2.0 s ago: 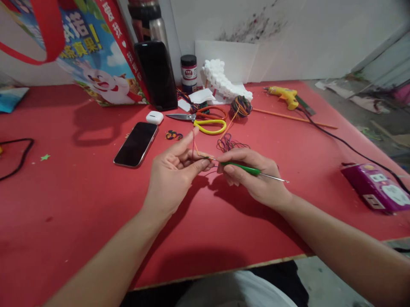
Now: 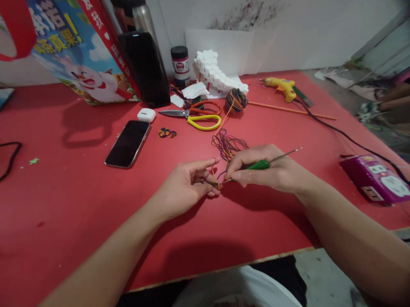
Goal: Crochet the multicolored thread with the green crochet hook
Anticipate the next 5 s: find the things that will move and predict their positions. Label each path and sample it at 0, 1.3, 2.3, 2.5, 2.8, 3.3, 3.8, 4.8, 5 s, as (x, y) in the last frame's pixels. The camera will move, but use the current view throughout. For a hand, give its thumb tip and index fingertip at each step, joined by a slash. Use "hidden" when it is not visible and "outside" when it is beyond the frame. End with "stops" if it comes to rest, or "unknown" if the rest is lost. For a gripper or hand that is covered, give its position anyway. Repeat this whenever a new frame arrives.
green crochet hook: (258, 165) (238, 157) (237, 162) (238, 163) (231, 175) (232, 175) (241, 170) (256, 166) (253, 163)
multicolored thread with crocheted piece: (218, 184) (209, 161) (206, 159) (207, 161) (205, 164) (201, 161) (199, 157) (201, 175) (205, 179)
left hand: (220, 187)/(220, 159) (208, 157)/(200, 135) (211, 157)/(195, 133) (211, 158)/(196, 133) (211, 159)/(194, 135) (207, 158)/(197, 129) (204, 155)/(194, 129) (207, 175)/(214, 151) (213, 179)/(220, 155)
right hand: (230, 177)/(233, 182) (229, 152)/(220, 153) (219, 154)/(214, 153) (219, 155)/(214, 154) (209, 163)/(204, 161) (212, 171)/(205, 160) (219, 167)/(212, 159) (229, 173)/(225, 175) (234, 171)/(224, 173)

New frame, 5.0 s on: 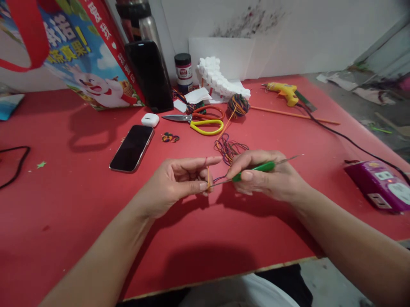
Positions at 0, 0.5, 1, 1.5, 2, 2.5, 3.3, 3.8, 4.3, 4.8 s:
green crochet hook: (258, 170) (247, 164) (230, 158) (227, 152) (229, 154) (231, 159) (248, 167) (254, 168) (258, 169) (252, 172)
multicolored thread with crocheted piece: (209, 185) (216, 170) (207, 167) (207, 165) (207, 166) (207, 166) (218, 169) (215, 166) (216, 170) (219, 169)
left hand: (217, 185)/(224, 161) (217, 165)/(215, 156) (213, 161)/(206, 162) (213, 161)/(203, 160) (213, 160)/(203, 160) (215, 162)/(204, 163) (224, 174)/(214, 157) (214, 160)/(212, 157) (219, 166)/(218, 168) (226, 167)/(221, 170)
right hand: (239, 178)/(229, 179) (229, 160)/(223, 161) (207, 182)/(206, 171) (205, 178)/(213, 185) (208, 176)/(213, 176) (209, 188)/(214, 177) (221, 165)/(215, 157) (226, 165)/(219, 164) (228, 164)/(222, 164) (224, 165)/(218, 165)

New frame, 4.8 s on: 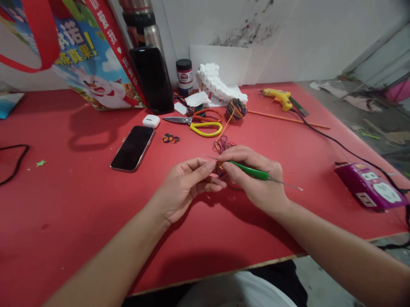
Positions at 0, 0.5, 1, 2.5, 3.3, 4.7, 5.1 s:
green crochet hook: (249, 171) (246, 176) (246, 177) (249, 178) (249, 177) (240, 174) (247, 162)
multicolored thread with crocheted piece: (218, 168) (214, 165) (214, 168) (216, 166) (217, 166) (207, 161) (208, 171)
left hand: (225, 165)/(220, 169) (219, 169)/(210, 164) (218, 172)/(213, 166) (221, 170)/(219, 162) (223, 166)/(222, 158) (203, 162)/(207, 142) (207, 168)/(220, 149)
right hand: (223, 164)/(217, 164) (223, 167)/(216, 166) (222, 168)/(215, 167) (223, 168)/(220, 166) (224, 168)/(220, 165) (224, 169)/(218, 160) (236, 159)/(230, 159)

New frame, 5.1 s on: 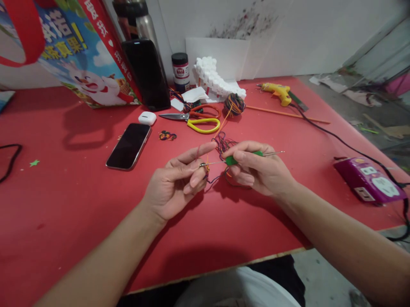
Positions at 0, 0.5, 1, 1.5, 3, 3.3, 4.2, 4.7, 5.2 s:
green crochet hook: (244, 158) (257, 158) (240, 186) (240, 186) (234, 158) (233, 160) (231, 163) stops
multicolored thread with crocheted piece: (205, 168) (209, 169) (205, 159) (205, 161) (208, 158) (208, 162) stops
left hand: (203, 165)/(217, 145) (211, 167)/(218, 148) (207, 161)/(209, 141) (205, 159)/(210, 141) (208, 160)/(207, 156) (212, 162)/(211, 157) (216, 163)/(206, 153) (216, 164)/(207, 150) (216, 162)/(203, 144)
right hand: (232, 155)/(227, 156) (235, 157)/(233, 159) (220, 180)/(208, 174) (218, 174)/(208, 170) (229, 150)/(220, 152) (228, 153)/(220, 154) (223, 159)/(215, 156) stops

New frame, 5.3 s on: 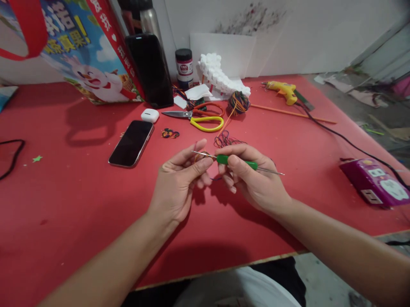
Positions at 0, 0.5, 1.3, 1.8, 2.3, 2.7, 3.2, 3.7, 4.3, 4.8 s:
green crochet hook: (237, 162) (239, 161) (249, 172) (251, 171) (251, 170) (246, 172) (244, 172) (242, 175) (242, 173) (244, 171)
multicolored thread with crocheted piece: (209, 159) (211, 157) (216, 162) (220, 165) (220, 165) (217, 162) stops
left hand: (220, 160)/(208, 143) (211, 145)/(208, 144) (218, 166)/(215, 143) (225, 162)/(221, 155) (224, 167)/(220, 155) (229, 165)/(218, 157) (225, 161)/(214, 143) (221, 162)/(214, 148) (223, 160)/(213, 144) (225, 164)/(215, 149)
right hand: (228, 157)/(218, 154) (232, 155)/(221, 153) (235, 168)/(216, 157) (235, 173)/(217, 158) (234, 170)/(217, 153) (229, 173)/(213, 156) (225, 175)/(215, 162) (224, 175)/(214, 164) (228, 170)/(219, 159) (226, 169)/(217, 159)

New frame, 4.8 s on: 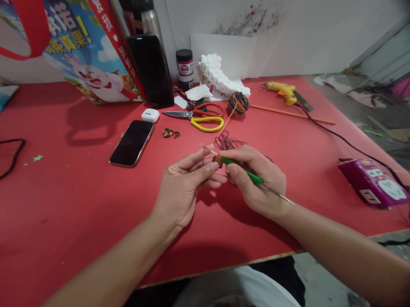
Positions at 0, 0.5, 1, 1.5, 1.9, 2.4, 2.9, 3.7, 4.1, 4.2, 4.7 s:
green crochet hook: (243, 171) (246, 178) (241, 184) (238, 175) (241, 172) (232, 176) (233, 173) (242, 172) (246, 169) (247, 168) (252, 164)
multicolored thread with crocheted piece: (217, 160) (216, 165) (216, 170) (213, 160) (203, 155) (209, 157) (211, 159) (205, 155) stops
left hand: (225, 163)/(215, 149) (225, 167)/(217, 151) (225, 169)/(219, 158) (222, 162)/(211, 148) (210, 155)/(197, 136) (219, 158)/(201, 138) (220, 159)/(202, 134) (213, 156)/(200, 134) stops
right hand: (226, 168)/(217, 158) (224, 172)/(210, 164) (224, 183)/(210, 183) (225, 176)/(213, 162) (229, 172)/(219, 157) (220, 172)/(212, 157) (221, 171)/(212, 158) (227, 168)/(215, 157) (231, 164)/(219, 157) (231, 164)/(219, 157) (242, 158)/(232, 159)

